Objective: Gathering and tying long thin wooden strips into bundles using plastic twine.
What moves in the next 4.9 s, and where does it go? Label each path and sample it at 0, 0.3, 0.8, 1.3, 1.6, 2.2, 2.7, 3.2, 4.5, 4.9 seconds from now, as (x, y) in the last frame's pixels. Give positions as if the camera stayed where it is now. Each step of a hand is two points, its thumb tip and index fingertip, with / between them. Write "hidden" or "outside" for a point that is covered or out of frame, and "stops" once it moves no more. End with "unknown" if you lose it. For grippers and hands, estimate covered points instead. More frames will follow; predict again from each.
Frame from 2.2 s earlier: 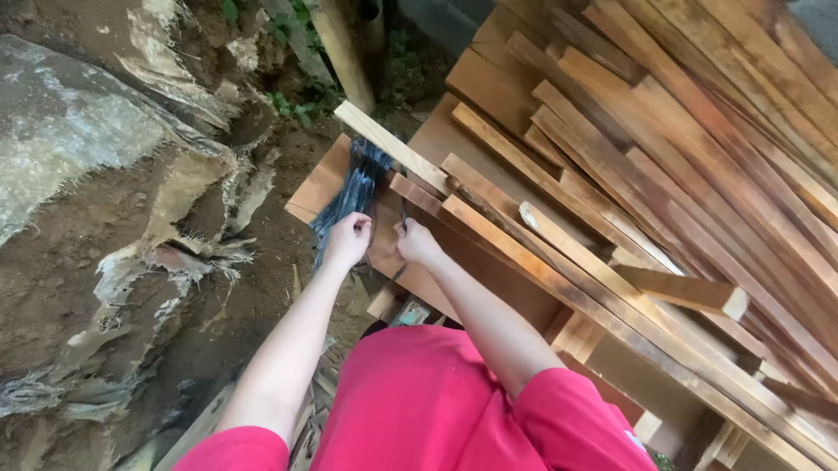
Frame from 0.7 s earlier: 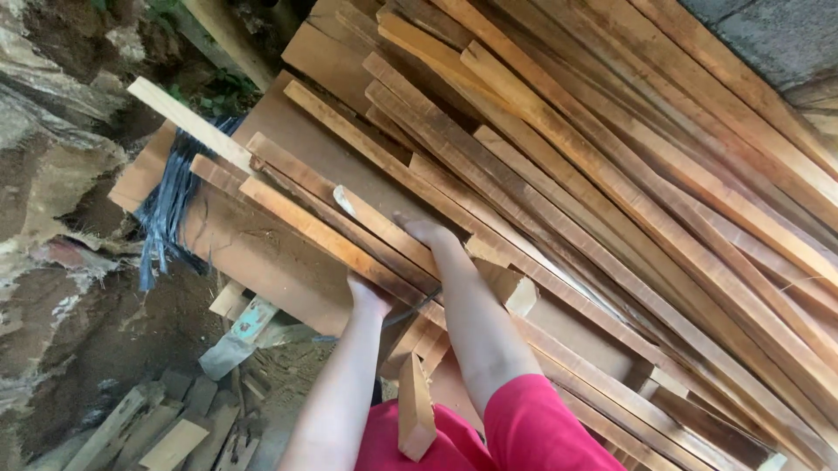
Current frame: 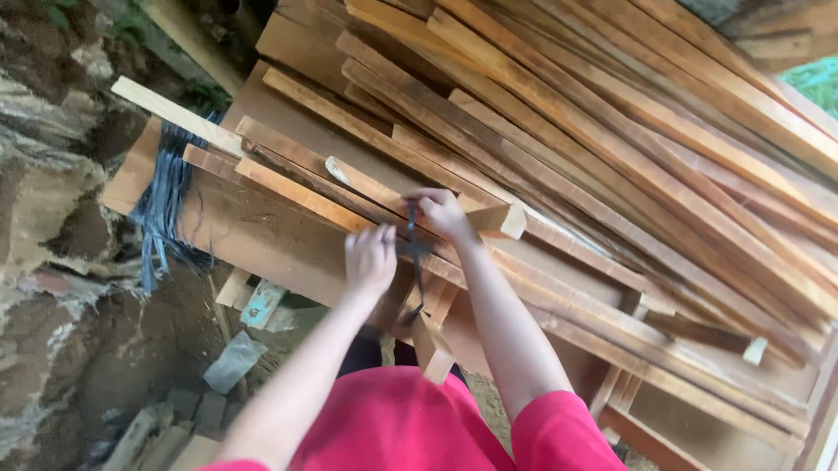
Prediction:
dark blue plastic twine strand: (415, 249) (419, 245) (413, 238) (419, 232) (421, 230) (413, 198) (418, 204) (409, 196) (397, 225) (400, 218)
left hand: (393, 230)/(395, 232) (401, 199)/(399, 193) (401, 200)/(397, 194) (404, 198)/(403, 194) (405, 193)/(405, 192) (423, 171)/(408, 183) (434, 200)/(423, 215) (421, 200)/(417, 196) (391, 237)/(395, 240) (399, 220)/(402, 216)
right hand: (422, 202)/(403, 198) (420, 210)/(422, 210) (426, 212)/(430, 214) (433, 211)/(437, 220) (435, 208)/(440, 217) (408, 198)/(411, 206) (423, 191)/(421, 207) (422, 186)/(421, 193) stops

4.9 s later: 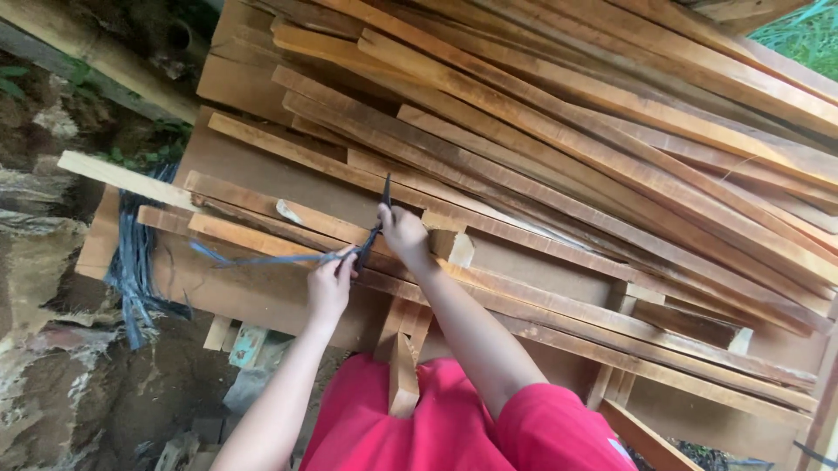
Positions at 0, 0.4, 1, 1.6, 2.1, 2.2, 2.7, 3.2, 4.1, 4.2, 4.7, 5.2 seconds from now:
dark blue plastic twine strand: (363, 250) (376, 217) (378, 234) (383, 228) (385, 242) (385, 240) (383, 235) (370, 232) (380, 237) (374, 240) (376, 231) (375, 229)
left hand: (356, 257)/(359, 252) (375, 213)/(376, 238) (380, 250)/(382, 264) (383, 241)/(380, 260) (395, 260)/(385, 275) (394, 262)/(385, 277) (393, 260)/(384, 275) (373, 245)/(375, 263) (380, 257)/(381, 275) (381, 255)/(380, 271) (374, 254)/(381, 268) (367, 242)/(373, 260)

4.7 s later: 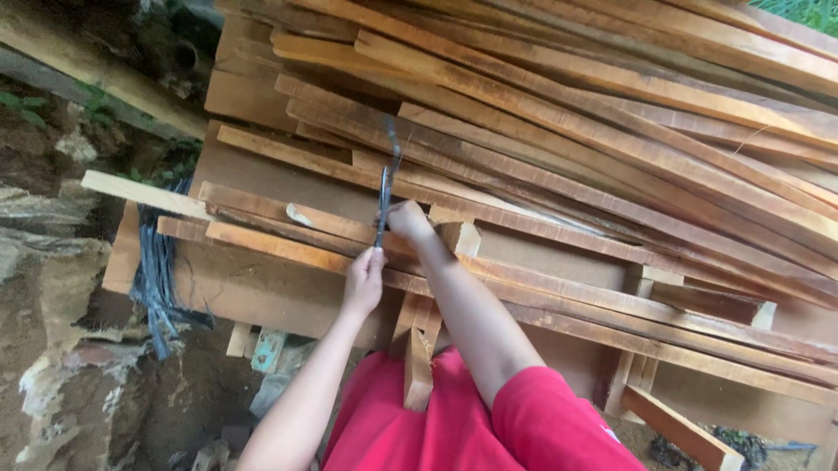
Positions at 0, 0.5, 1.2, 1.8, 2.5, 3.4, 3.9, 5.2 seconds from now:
dark blue plastic twine strand: (381, 232) (380, 229) (379, 213) (378, 219) (375, 221) (372, 224) (372, 224) (374, 231)
left hand: (379, 253)/(387, 267) (372, 242)/(380, 260) (378, 196)/(381, 208) (375, 225)/(362, 218) (373, 219)/(371, 231) (374, 218)/(371, 224) (365, 186)/(369, 201) (373, 179)/(371, 192)
right hand: (384, 217)/(379, 224) (379, 209)/(378, 213) (378, 212)/(374, 221) (379, 209)/(376, 216) (381, 223)/(376, 219) (376, 234)/(386, 231) (380, 233)/(390, 241) (392, 251)/(395, 240)

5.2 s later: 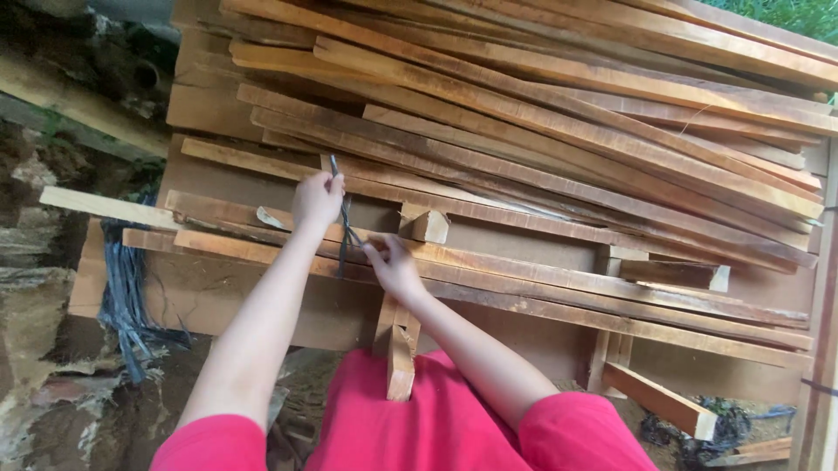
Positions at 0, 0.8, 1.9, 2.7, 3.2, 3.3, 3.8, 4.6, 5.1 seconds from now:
dark blue plastic twine strand: hidden hidden hidden (148, 278) (127, 259) (179, 265) (376, 323) (594, 324) (598, 318)
left hand: (342, 180)/(342, 194) (381, 287)/(375, 237) (140, 309)/(137, 304) (150, 304)/(148, 301) (154, 295)/(155, 289) (150, 296)/(149, 291) (183, 302)/(191, 296) (560, 338)/(557, 275) (531, 332)/(551, 276)
right hand: (367, 249)/(369, 238) (415, 299)/(412, 259) (242, 258)/(256, 247) (135, 257)/(156, 257) (117, 250)/(125, 279) (158, 244)/(169, 245) (362, 276)/(358, 256) (590, 323)/(580, 324) (597, 317)/(587, 321)

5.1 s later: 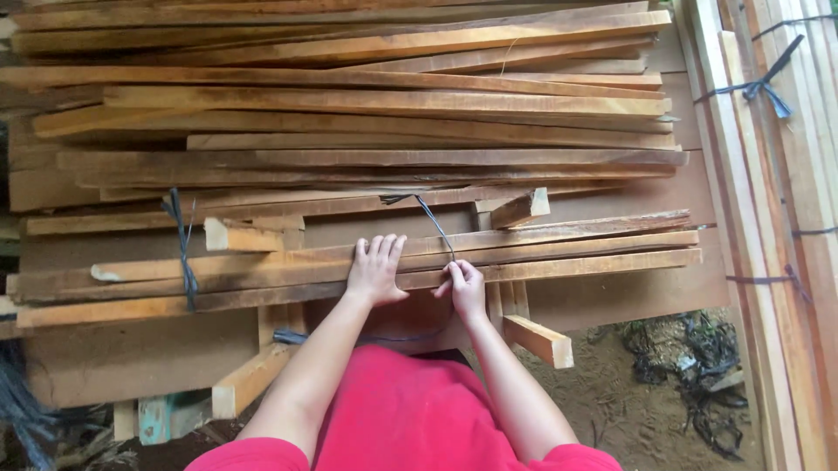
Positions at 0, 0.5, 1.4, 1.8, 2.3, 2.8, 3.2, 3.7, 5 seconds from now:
dark blue plastic twine strand: (453, 266) (451, 283) (453, 296) (446, 261) (427, 274) (424, 274) (425, 261) (423, 233) (428, 224)
left hand: (402, 296)/(401, 237) (415, 289)/(408, 234) (424, 239)/(403, 247) (455, 245)/(447, 250) (421, 237)/(420, 244) (424, 248)/(423, 243) (419, 247)/(418, 246) (412, 237)/(410, 237) (425, 225)/(426, 222)
right hand: (452, 265)/(444, 271) (451, 277)/(440, 267) (426, 312)/(430, 315) (421, 317)/(426, 321) (435, 280)/(434, 315) (442, 281)/(439, 303) (436, 246)/(426, 264) (426, 231)/(422, 223) (427, 236)/(425, 232)

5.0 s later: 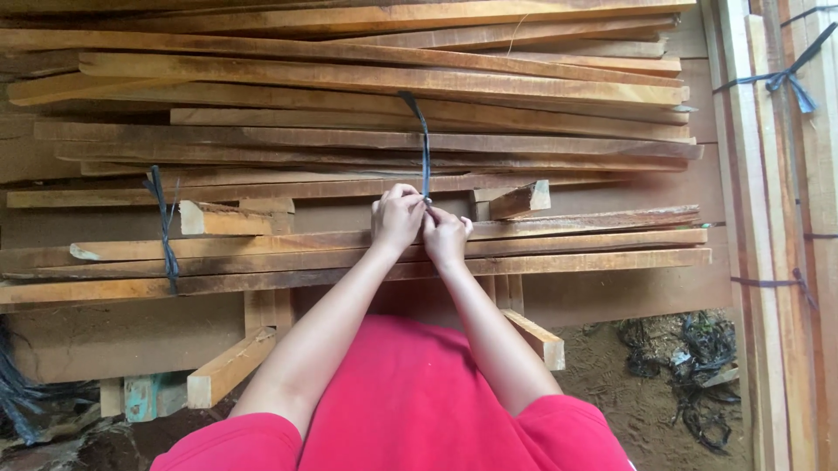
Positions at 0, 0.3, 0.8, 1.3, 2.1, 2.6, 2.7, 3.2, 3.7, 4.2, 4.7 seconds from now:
dark blue plastic twine strand: (427, 204) (423, 200) (425, 207) (438, 204) (425, 207) (422, 207) (420, 205) (422, 211) (423, 216) (421, 222) (420, 222)
left hand: (423, 205)/(425, 202) (432, 202)/(430, 202) (420, 202)/(420, 209) (426, 202)/(426, 211) (427, 207)/(426, 219) (429, 207)/(428, 206) (425, 202)/(426, 206) (424, 205)/(420, 222) stops
right hand: (426, 216)/(424, 212) (422, 213)/(419, 215) (425, 213)/(419, 211) (440, 205)/(433, 203) (418, 224)/(424, 216) (423, 214)/(417, 216) (420, 213)/(417, 214) (429, 209)/(424, 215) (429, 224)/(425, 214) (428, 233)/(421, 233) (422, 236)/(416, 233)

